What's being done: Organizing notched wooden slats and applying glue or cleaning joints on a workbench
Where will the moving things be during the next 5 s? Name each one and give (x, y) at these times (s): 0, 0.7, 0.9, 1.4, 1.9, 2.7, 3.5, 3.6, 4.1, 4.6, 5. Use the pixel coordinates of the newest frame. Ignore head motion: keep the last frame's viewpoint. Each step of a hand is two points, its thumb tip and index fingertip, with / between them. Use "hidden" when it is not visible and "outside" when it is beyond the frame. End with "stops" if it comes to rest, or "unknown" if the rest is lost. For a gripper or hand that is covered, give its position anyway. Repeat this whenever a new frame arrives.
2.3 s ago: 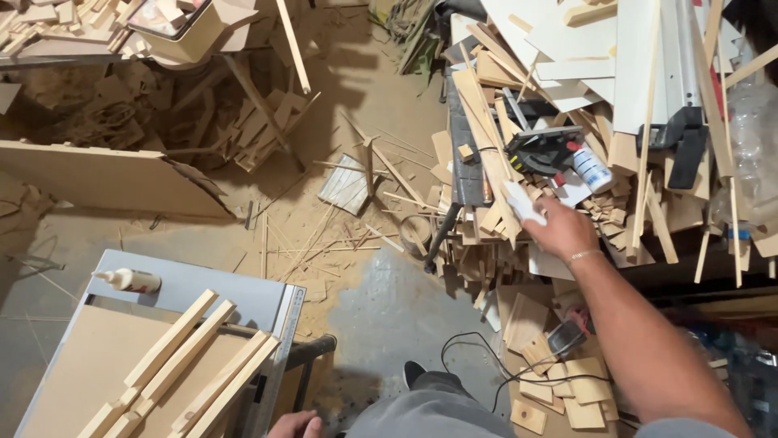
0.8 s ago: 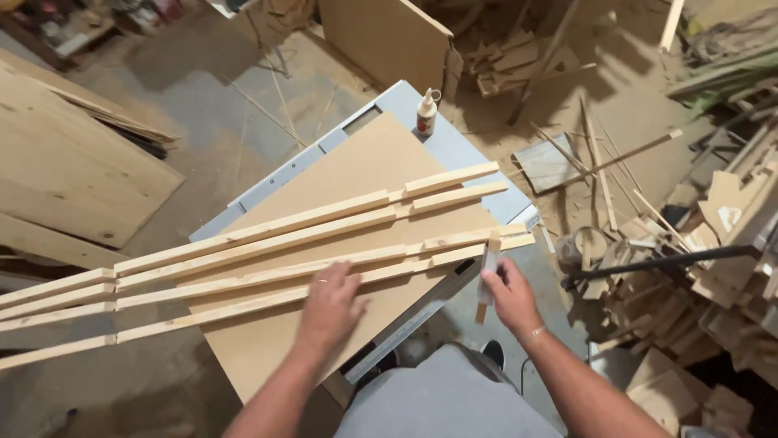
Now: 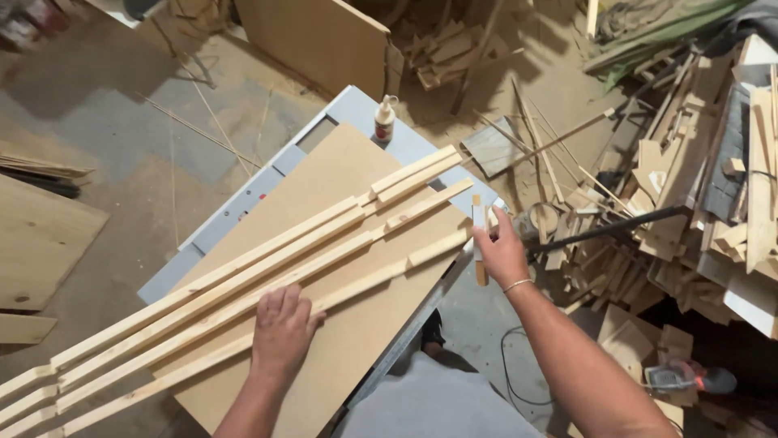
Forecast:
white sandpaper-wrapped sanding block: (479, 234) (469, 239) (446, 253) (449, 249) (419, 271) (462, 244) (412, 274) (470, 242) (412, 273) (515, 231) (462, 246)
long notched wooden slat: (249, 342) (289, 374) (284, 380) (283, 381) (286, 374) (293, 373) (297, 370) (297, 371) (300, 367) (297, 371) (285, 378)
left hand: (327, 317)/(305, 311) (412, 298)/(404, 288) (403, 308)/(394, 298) (407, 305)/(394, 297) (406, 304)/(391, 298) (405, 307)/(388, 302) (403, 306)/(389, 299) (405, 309)/(388, 302) (401, 305)/(387, 301) (403, 308)/(386, 302) (385, 317)/(374, 312)
right hand: (473, 228)/(490, 210) (458, 246)/(471, 224) (437, 269)/(447, 245) (440, 272)/(448, 260) (407, 293)/(413, 270) (447, 257)/(461, 242) (411, 287)/(420, 268) (454, 252)/(467, 235) (404, 296)/(413, 278) (497, 232)/(511, 222) (454, 259)/(458, 234)

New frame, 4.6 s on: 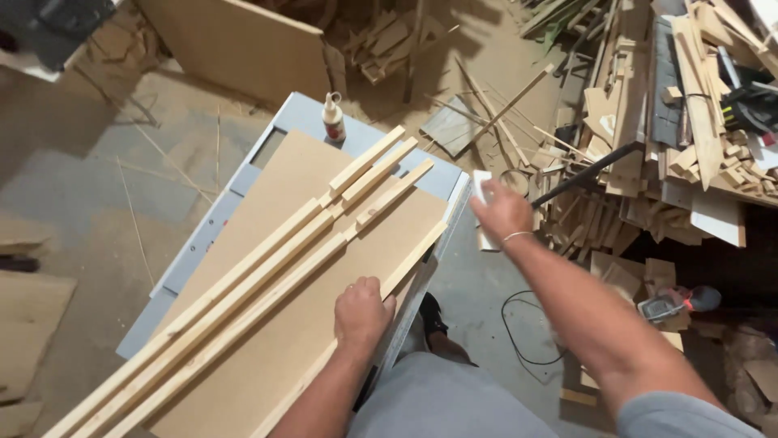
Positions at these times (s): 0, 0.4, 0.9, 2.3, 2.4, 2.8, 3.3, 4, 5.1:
white sandpaper-wrapped sanding block: (483, 198) (435, 225) (409, 240) (402, 248) (387, 267) (405, 241) (426, 221) (418, 233) (399, 259)
long notched wooden slat: (300, 388) (289, 398) (293, 400) (289, 394) (285, 397) (276, 396) (274, 398) (287, 402) (288, 400)
left hand: (392, 300)/(375, 298) (376, 312)/(364, 310) (372, 312)/(368, 313) (381, 310)/(367, 311) (380, 310)/(363, 313) (382, 307)/(360, 307) (382, 306)/(360, 305) (364, 313)/(367, 315) (373, 315)/(368, 315)
right hand: (466, 203)/(477, 191) (430, 239)/(429, 214) (411, 261)/(414, 247) (401, 270)/(405, 263) (387, 288)/(383, 264) (402, 266)/(399, 240) (419, 240)/(425, 217) (409, 241)/(421, 244) (395, 276)/(394, 254)

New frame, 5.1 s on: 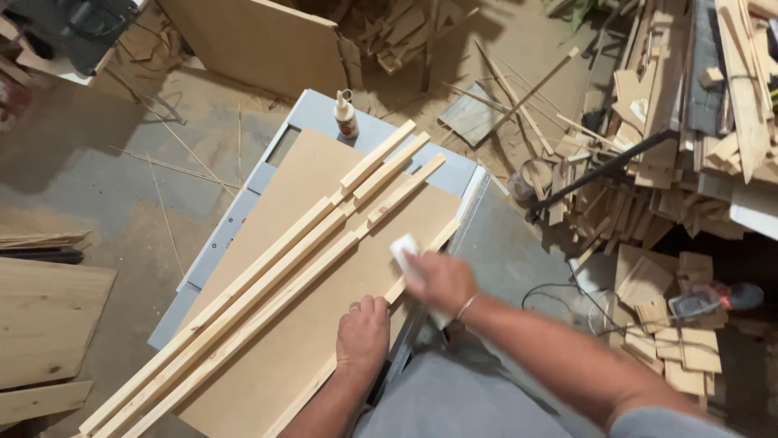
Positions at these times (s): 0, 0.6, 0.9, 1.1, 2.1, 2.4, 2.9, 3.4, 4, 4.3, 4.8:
white sandpaper-wrapped sanding block: (410, 259) (400, 262) (438, 228) (451, 218) (451, 218) (444, 221) (497, 248) (501, 274) (488, 279) (488, 275) (482, 275)
long notched wooden slat: (303, 395) (304, 391) (304, 391) (305, 391) (307, 391) (306, 393) (306, 407) (315, 395) (420, 305) (421, 306) (328, 374)
left hand: (386, 313)/(380, 314) (383, 310)/(380, 312) (382, 311)/(379, 313) (381, 312)/(380, 314) (382, 309)/(379, 313) (383, 311)/(378, 316) (388, 338)/(380, 346) (391, 342)/(380, 345) (408, 325)/(399, 321) stops
right hand: (405, 277)/(405, 255) (397, 284)/(395, 257) (426, 247)/(434, 240) (444, 223)/(448, 205) (447, 227)/(448, 206) (441, 234)/(446, 221) (488, 243)/(493, 223) (497, 268)/(488, 249) (486, 266)/(477, 254) (484, 264)/(472, 251) (477, 266)/(469, 252)

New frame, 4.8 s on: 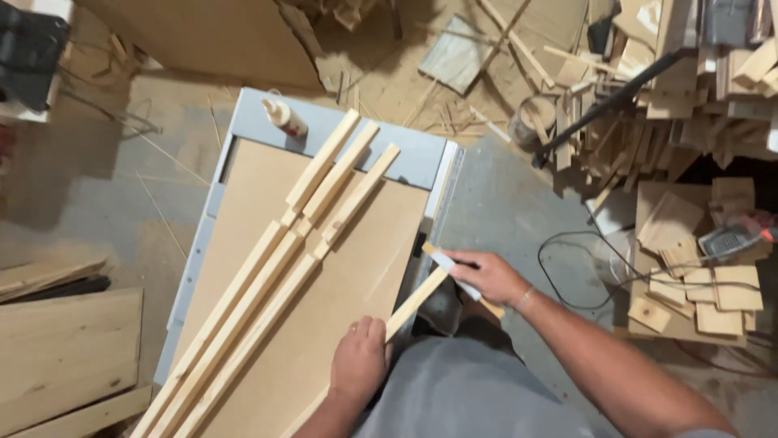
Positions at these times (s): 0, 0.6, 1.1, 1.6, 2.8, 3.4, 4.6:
white sandpaper-wrapped sanding block: (459, 277) (449, 251) (441, 260) (465, 249) (468, 255) (427, 276) (454, 251)
long notched wooden slat: (306, 414) (306, 413) (293, 425) (278, 424) (273, 425) (269, 417) (254, 434)
left hand: (386, 345)/(380, 338) (386, 344)/(377, 337) (397, 340)/(371, 336) (395, 338)/(368, 332) (392, 329)/(373, 330) (388, 330)/(369, 326) (396, 325)/(375, 306)
right hand: (452, 269)/(444, 252) (467, 260)/(452, 245) (457, 271)/(444, 253) (476, 260)/(462, 248) (471, 266)/(467, 249) (442, 286)/(426, 273) (457, 262)/(451, 241)

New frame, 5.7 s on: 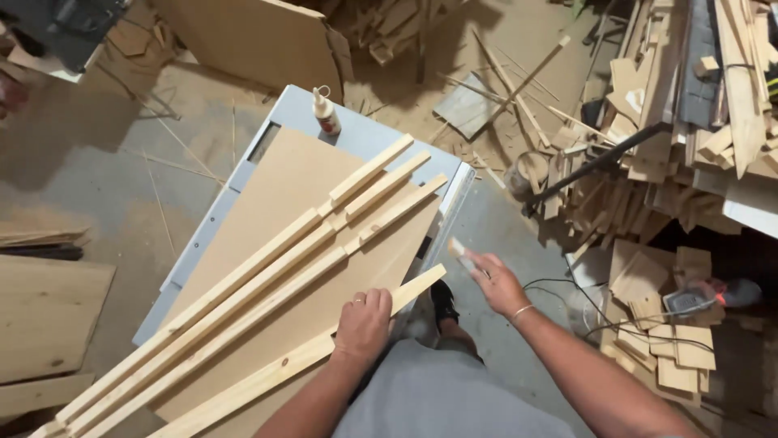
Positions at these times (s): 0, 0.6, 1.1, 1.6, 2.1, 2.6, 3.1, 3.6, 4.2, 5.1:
white sandpaper-wrapped sanding block: (468, 260) (440, 273) (431, 265) (450, 249) (395, 283) (421, 270) (453, 229) (491, 233) (520, 270) (404, 276)
long notched wooden slat: (255, 383) (224, 396) (169, 437) outside outside outside (238, 410) (177, 290) (251, 222) (237, 227)
left hand: (394, 321)/(382, 301) (379, 320)/(361, 312) (316, 356)/(294, 352) (320, 357)/(294, 353) (348, 343)/(323, 340) (338, 355)/(313, 351) outside/(218, 429) (220, 274)/(197, 271) (285, 205)/(274, 205) (384, 288)/(378, 280)
right hand: (473, 271)/(465, 252) (446, 284)/(440, 273) (442, 271)/(429, 262) (456, 277)/(452, 254) (409, 295)/(395, 290) (435, 284)/(421, 279) (452, 254)/(454, 222) (489, 257)/(494, 231) (523, 286)/(525, 267) (421, 271)/(409, 259)

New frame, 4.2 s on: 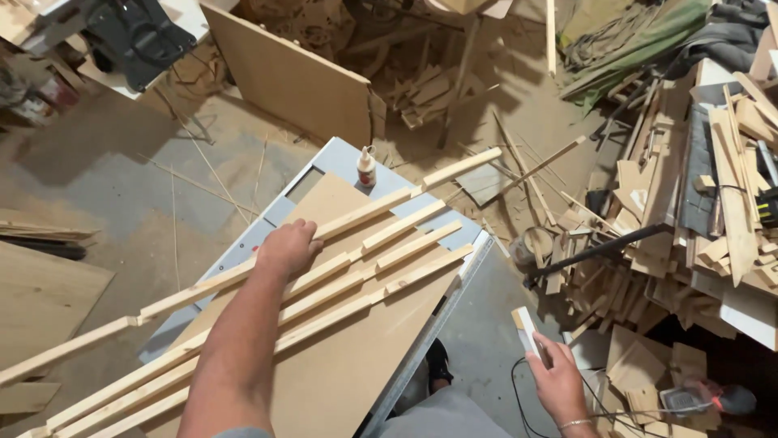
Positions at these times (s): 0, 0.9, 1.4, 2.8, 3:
white sandpaper-wrapped sanding block: (530, 337) (426, 325) (384, 343) (386, 352) (406, 349)
left hand: (320, 241)/(309, 239) (411, 333)/(404, 325) (381, 330)/(370, 312) (391, 363)/(384, 347) (340, 357)/(313, 324)
right hand: (532, 353)/(534, 335) (440, 323)/(429, 310) (389, 378)/(383, 329) (395, 372)/(384, 345) (409, 371)/(403, 339)

